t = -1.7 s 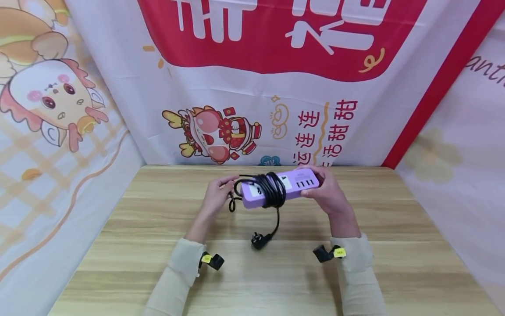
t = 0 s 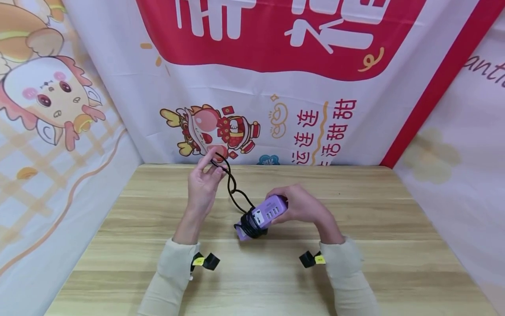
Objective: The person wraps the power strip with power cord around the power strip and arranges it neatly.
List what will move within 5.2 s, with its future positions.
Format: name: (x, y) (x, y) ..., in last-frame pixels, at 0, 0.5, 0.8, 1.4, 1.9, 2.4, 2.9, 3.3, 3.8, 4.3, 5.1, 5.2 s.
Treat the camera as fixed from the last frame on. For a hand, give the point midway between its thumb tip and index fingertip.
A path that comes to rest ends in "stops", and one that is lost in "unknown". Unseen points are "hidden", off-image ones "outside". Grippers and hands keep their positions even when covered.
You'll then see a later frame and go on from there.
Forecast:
purple power strip with black cord: (261, 219) (250, 216) (258, 204) (279, 180) (284, 173) (276, 176) (290, 165) (293, 161) (293, 158) (289, 158) (263, 204) (263, 208)
left hand: (216, 156) (223, 158) (218, 159) (221, 164) (223, 170) (230, 174) (247, 191) (262, 206) (270, 210) (270, 208) (251, 198) (249, 194)
right hand: (264, 212) (254, 212) (262, 201) (284, 180) (291, 173) (282, 176) (298, 167) (303, 163) (304, 160) (300, 161) (276, 192) (275, 197)

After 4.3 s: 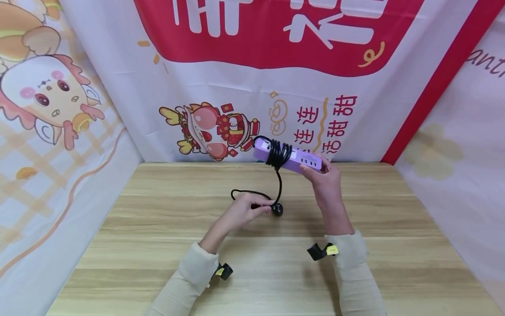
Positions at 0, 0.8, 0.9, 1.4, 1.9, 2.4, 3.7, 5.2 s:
purple power strip with black cord: (288, 156) (262, 202) (262, 206) (257, 213) (256, 211) (266, 187) (288, 156) (292, 154)
left hand: (269, 206) (251, 196) (248, 192) (240, 181) (241, 181) (246, 183) (266, 193) (257, 202)
right hand: (299, 159) (275, 190) (274, 195) (267, 203) (262, 203) (271, 185) (300, 157) (306, 157)

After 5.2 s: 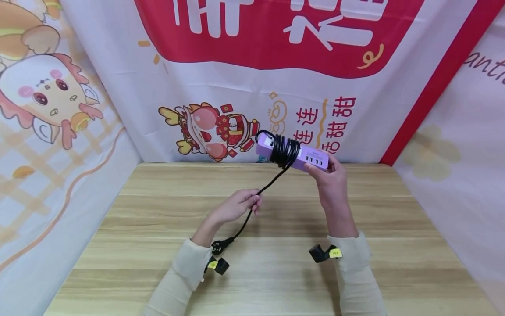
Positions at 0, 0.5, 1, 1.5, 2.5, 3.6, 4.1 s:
purple power strip with black cord: (292, 154) (287, 158) (276, 172) (261, 188) (258, 204) (268, 181) (267, 178)
left hand: (256, 202) (250, 199) (240, 191) (237, 183) (238, 175) (260, 182) (255, 178)
right hand: (305, 157) (302, 160) (289, 169) (274, 182) (266, 197) (272, 181) (273, 178)

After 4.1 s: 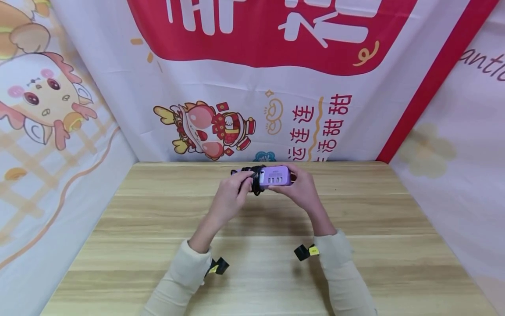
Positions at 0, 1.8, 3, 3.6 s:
purple power strip with black cord: (263, 177) (254, 192) (244, 206) hidden
left hand: (251, 177) (242, 196) (250, 185) unknown
right hand: (269, 177) (265, 186) (252, 200) unknown

